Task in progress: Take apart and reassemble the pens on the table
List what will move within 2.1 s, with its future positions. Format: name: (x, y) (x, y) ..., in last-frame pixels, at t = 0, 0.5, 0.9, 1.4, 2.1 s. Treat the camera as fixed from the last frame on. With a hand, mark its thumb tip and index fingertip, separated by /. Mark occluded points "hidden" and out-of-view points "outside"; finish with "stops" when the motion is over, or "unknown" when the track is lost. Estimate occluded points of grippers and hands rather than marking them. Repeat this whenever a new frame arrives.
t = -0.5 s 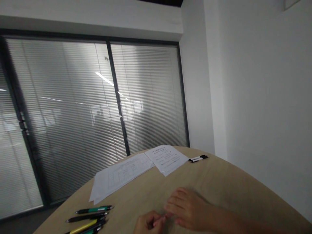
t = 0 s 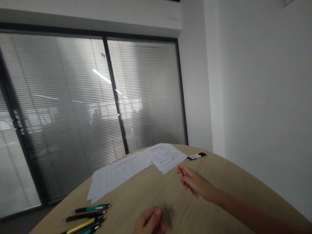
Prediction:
pink pen: (190, 187) (197, 186) (196, 186) (197, 183) (198, 183)
right hand: (179, 177)/(177, 177) (190, 160)/(196, 173) (193, 158)/(194, 173) (194, 159)/(199, 171) (195, 158)/(200, 169)

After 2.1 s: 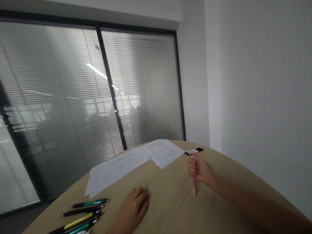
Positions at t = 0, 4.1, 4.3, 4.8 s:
pink pen: (194, 177) (191, 151) stops
left hand: (146, 202)/(150, 199) (87, 206)/(97, 206) (85, 204)/(96, 201) (89, 205)/(101, 199)
right hand: (192, 153)/(197, 164) (174, 185)/(169, 182) stops

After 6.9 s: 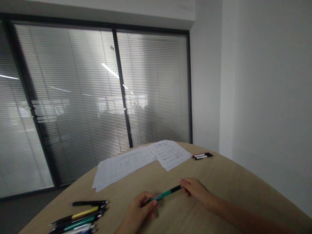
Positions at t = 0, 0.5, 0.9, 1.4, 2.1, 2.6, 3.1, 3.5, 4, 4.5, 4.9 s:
green pen (barrel): (163, 194) (164, 195) (164, 192) (163, 193) (162, 192) (163, 191) (162, 192) (161, 192) (156, 185) (157, 187) (158, 187)
black pen grip sleeve: (175, 189) (175, 189) (175, 187) (174, 186) (174, 187) (175, 186) (175, 187) (172, 186) (166, 178) (168, 180) (168, 181)
silver pen tip cone: hidden hidden hidden hidden hidden hidden hidden (179, 182) (183, 175) hidden hidden
left hand: (159, 201)/(156, 204) (154, 191)/(155, 208) (158, 197)/(154, 200) (154, 191)/(156, 205) (153, 190)/(153, 209) (155, 193)/(152, 207) (158, 198)/(152, 198) (152, 190)/(150, 206) (148, 187)/(147, 201) stops
right hand: (178, 178)/(183, 192) (178, 182)/(183, 192) (179, 178)/(183, 189) (178, 180)/(182, 188) (178, 181)/(181, 189) (178, 178)/(183, 190) (178, 179)/(183, 189) (178, 178)/(183, 188) (183, 177)/(182, 177) (189, 181)/(185, 180) (191, 182)/(184, 181)

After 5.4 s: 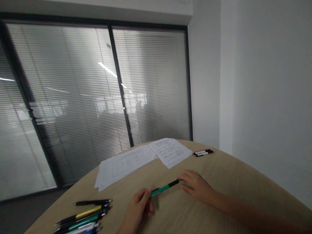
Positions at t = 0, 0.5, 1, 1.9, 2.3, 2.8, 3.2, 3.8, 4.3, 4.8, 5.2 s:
green pen (barrel): (163, 189) (153, 184) (161, 193) (163, 200) (160, 194) (161, 195) (161, 196) (168, 211) (160, 198) (159, 193) (162, 192)
thin ink refill: (176, 174) (177, 174) (177, 170) (161, 184) (157, 181) (158, 181) (159, 182) (169, 191) (171, 182) (170, 185) (170, 185)
black pen grip sleeve: (173, 184) (164, 178) (173, 193) (175, 204) (171, 196) (172, 197) (172, 199) (180, 221) (172, 202) (170, 196) (174, 193)
small metal pen spring: hidden hidden hidden (181, 173) (180, 180) (181, 178) (183, 179) hidden hidden hidden hidden
left hand: (153, 188)/(151, 202) (144, 183)/(146, 197) (148, 184)/(150, 197) (151, 187)/(149, 199) (148, 183)/(147, 197) (148, 184)/(148, 198) (148, 186)/(147, 199) (157, 191)/(154, 205) (148, 184)/(148, 197) (148, 183)/(148, 195) (151, 185)/(152, 193)
right hand: (182, 186)/(176, 181) (185, 173)/(184, 178) (186, 171)/(186, 176) (185, 174)/(182, 177) (185, 180)/(182, 180) (185, 178)/(184, 180) (185, 181)/(186, 182) (181, 188)/(178, 187) (184, 182)/(184, 185) (183, 184)/(181, 185) (179, 198)/(175, 193)

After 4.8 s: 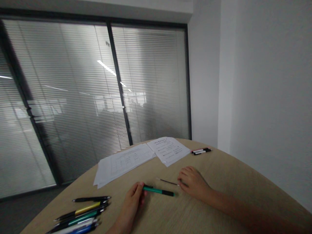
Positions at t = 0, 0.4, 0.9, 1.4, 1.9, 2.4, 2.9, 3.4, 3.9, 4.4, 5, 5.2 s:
green pen (barrel): (156, 190) (160, 190) (153, 181) (154, 182) (157, 185) (148, 186) (143, 188) (149, 184) (165, 184) (167, 190) (156, 178) (154, 179)
black pen grip sleeve: (168, 193) (171, 190) (178, 172) (175, 176) stops
small white pen plunger: hidden hidden hidden hidden hidden hidden (151, 200) (163, 209) stops
left hand: (146, 181)/(146, 192) (149, 182)/(150, 191) (141, 180)/(143, 187) (143, 180)/(143, 186) (145, 179)/(146, 187) (142, 173)/(140, 180) (141, 173)/(140, 179) (140, 169)/(137, 179) (153, 184)/(152, 188) (155, 199)/(155, 194) (150, 189)/(152, 190) (151, 189)/(151, 191)
right hand: (180, 181)/(178, 183) (176, 195)/(173, 190) (181, 175)/(179, 175) (176, 179)/(177, 178) (178, 177)/(175, 176) (178, 179)/(175, 178) (178, 179)/(174, 179) (178, 181)/(174, 181) (177, 184)/(173, 181) (177, 189)/(177, 190) (177, 195)/(173, 193) (174, 203)/(171, 197)

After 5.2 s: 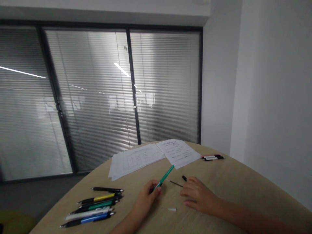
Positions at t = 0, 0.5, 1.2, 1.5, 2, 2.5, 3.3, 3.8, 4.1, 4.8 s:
green pen (barrel): (164, 177) (164, 178) (170, 189) (170, 189) (170, 189) (173, 192) (171, 189) (152, 176) (158, 186) (152, 181)
small white pen plunger: (173, 209) (171, 212) (188, 182) (186, 183) (187, 184) hidden hidden hidden hidden hidden
left hand: (162, 187)/(161, 189) (161, 189)/(160, 190) (161, 195)/(163, 195) (160, 194)/(162, 195) (160, 195)/(163, 195) (163, 201)/(168, 199) (163, 199)/(166, 198) (156, 181)/(155, 190) (164, 191)/(161, 195) (151, 184)/(150, 185)
right hand: (184, 204)/(180, 199) (171, 212)/(171, 212) (189, 180)/(185, 181) (188, 183)/(187, 187) (189, 182)/(187, 187) (189, 183)/(184, 181) (190, 203)/(182, 178) (192, 192)/(182, 184) (187, 191)/(181, 185) (191, 183)/(187, 185)

